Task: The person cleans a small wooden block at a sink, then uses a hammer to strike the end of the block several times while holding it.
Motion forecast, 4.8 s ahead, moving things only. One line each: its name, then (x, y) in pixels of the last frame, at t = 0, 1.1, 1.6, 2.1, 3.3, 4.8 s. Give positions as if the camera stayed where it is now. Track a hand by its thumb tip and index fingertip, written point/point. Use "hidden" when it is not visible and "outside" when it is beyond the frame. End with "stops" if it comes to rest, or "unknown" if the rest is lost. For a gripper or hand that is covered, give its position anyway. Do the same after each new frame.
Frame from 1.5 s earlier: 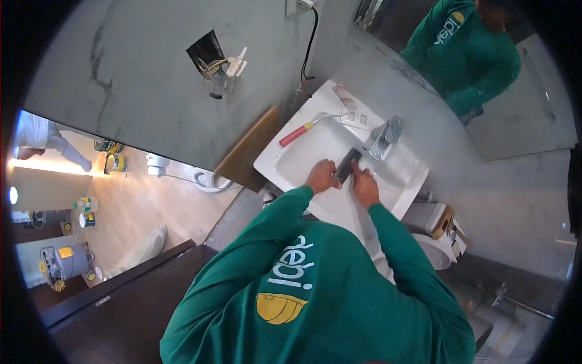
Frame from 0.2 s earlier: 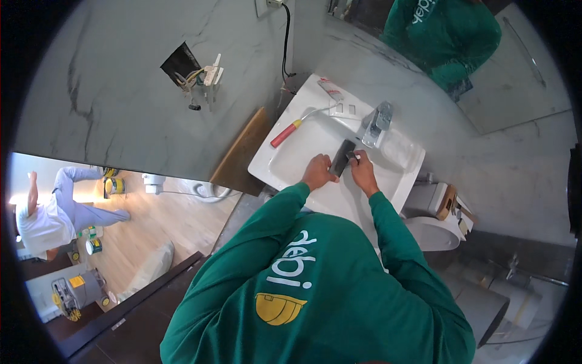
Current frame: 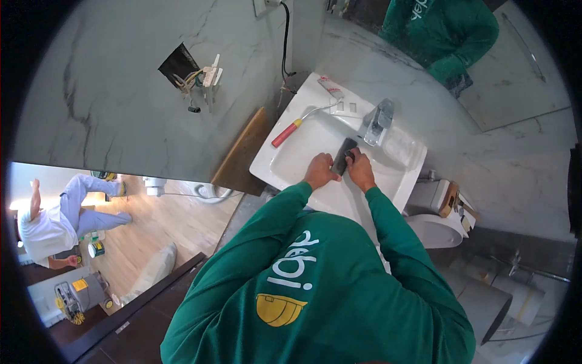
small thin dark brown abrasive piece: (350, 155) (342, 172) (352, 152) (343, 174) (354, 150) hidden
right hand: (349, 157)/(353, 151) (343, 169)/(343, 165) (349, 158)/(350, 155) (343, 176)/(343, 171) (352, 151)/(353, 149) (345, 164)/(347, 160)

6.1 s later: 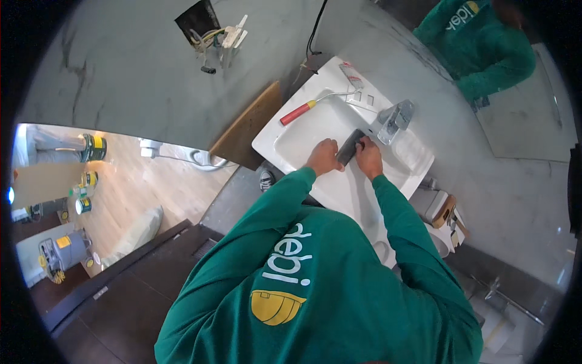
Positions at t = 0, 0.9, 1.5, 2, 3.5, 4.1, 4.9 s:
right hand: (359, 146)/(360, 143) (349, 164)/(350, 160) (348, 163)/(350, 157) (358, 146)/(360, 144) (355, 146)/(357, 146) stops

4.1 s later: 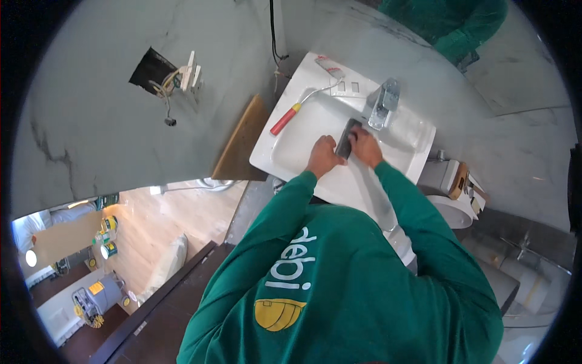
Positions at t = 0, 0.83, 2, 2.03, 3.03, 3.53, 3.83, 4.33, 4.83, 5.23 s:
small thin dark brown abrasive piece: hidden hidden hidden hidden hidden (356, 129) (357, 142) hidden hidden hidden
right hand: (352, 136)/(354, 132) (351, 139)/(352, 135) (352, 154)/(352, 149) (354, 147)/(355, 143) (347, 152)/(350, 149) (353, 134)/(359, 130) (359, 143)/(357, 142) (350, 160)/(350, 148) (356, 153)/(354, 139) (358, 144)/(356, 131)

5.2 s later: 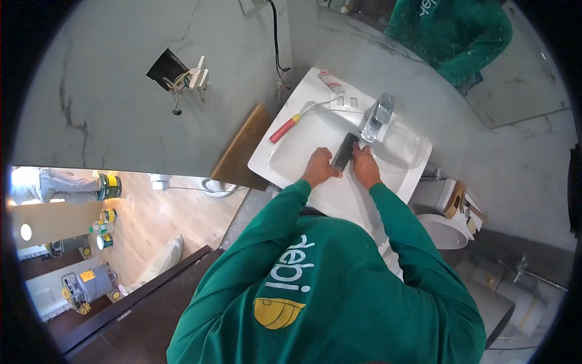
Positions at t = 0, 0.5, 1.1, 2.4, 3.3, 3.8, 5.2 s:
small thin dark brown abrasive piece: hidden hidden (358, 151) (337, 177) stops
left hand: (339, 177)/(329, 160) (340, 176)/(329, 159) (337, 174)/(327, 157) (334, 157)/(315, 138) (332, 155)/(313, 136) (332, 154)/(312, 135) (336, 157)/(317, 135)
right hand: (356, 160)/(355, 147) (349, 174)/(349, 160) (354, 157)/(355, 147) (341, 172)/(338, 171) stops

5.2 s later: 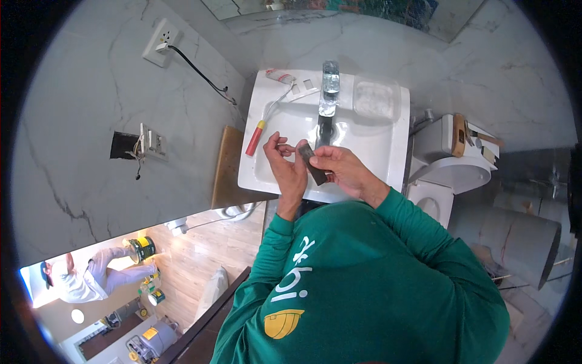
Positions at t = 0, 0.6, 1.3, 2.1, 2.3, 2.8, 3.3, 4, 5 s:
small thin dark brown abrasive piece: (313, 165) (317, 163) (317, 160) (316, 161) (317, 161) (319, 155) (338, 135) hidden hidden
left hand: (305, 144)/(279, 133) (303, 143)/(278, 133) (304, 144)/(279, 133) (304, 144)/(281, 133) (304, 144)/(280, 132) (305, 144)/(283, 133) (327, 155)/(317, 142) (331, 157)/(317, 151) (331, 156)/(317, 152)
right hand: (314, 158)/(311, 158) (317, 157)/(315, 156) (317, 152)/(314, 153) (317, 153)/(314, 153) (317, 153)/(314, 154) (323, 148)/(319, 149) (344, 138)/(344, 132) (331, 141)/(331, 136) (334, 138)/(335, 136)

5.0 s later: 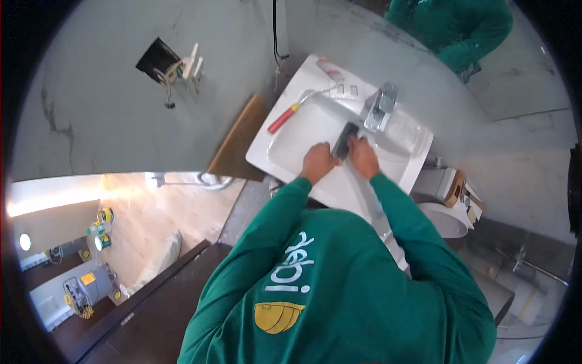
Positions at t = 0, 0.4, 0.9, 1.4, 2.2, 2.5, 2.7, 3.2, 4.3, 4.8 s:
right hand: (348, 148)/(350, 146) (350, 141)/(352, 138) (345, 156)/(346, 151) (350, 143)/(352, 139) (343, 144)/(346, 144) (347, 138)/(349, 136) (343, 152)/(345, 149) (351, 140)/(352, 137) (350, 140)/(352, 137) (338, 159)/(343, 155)

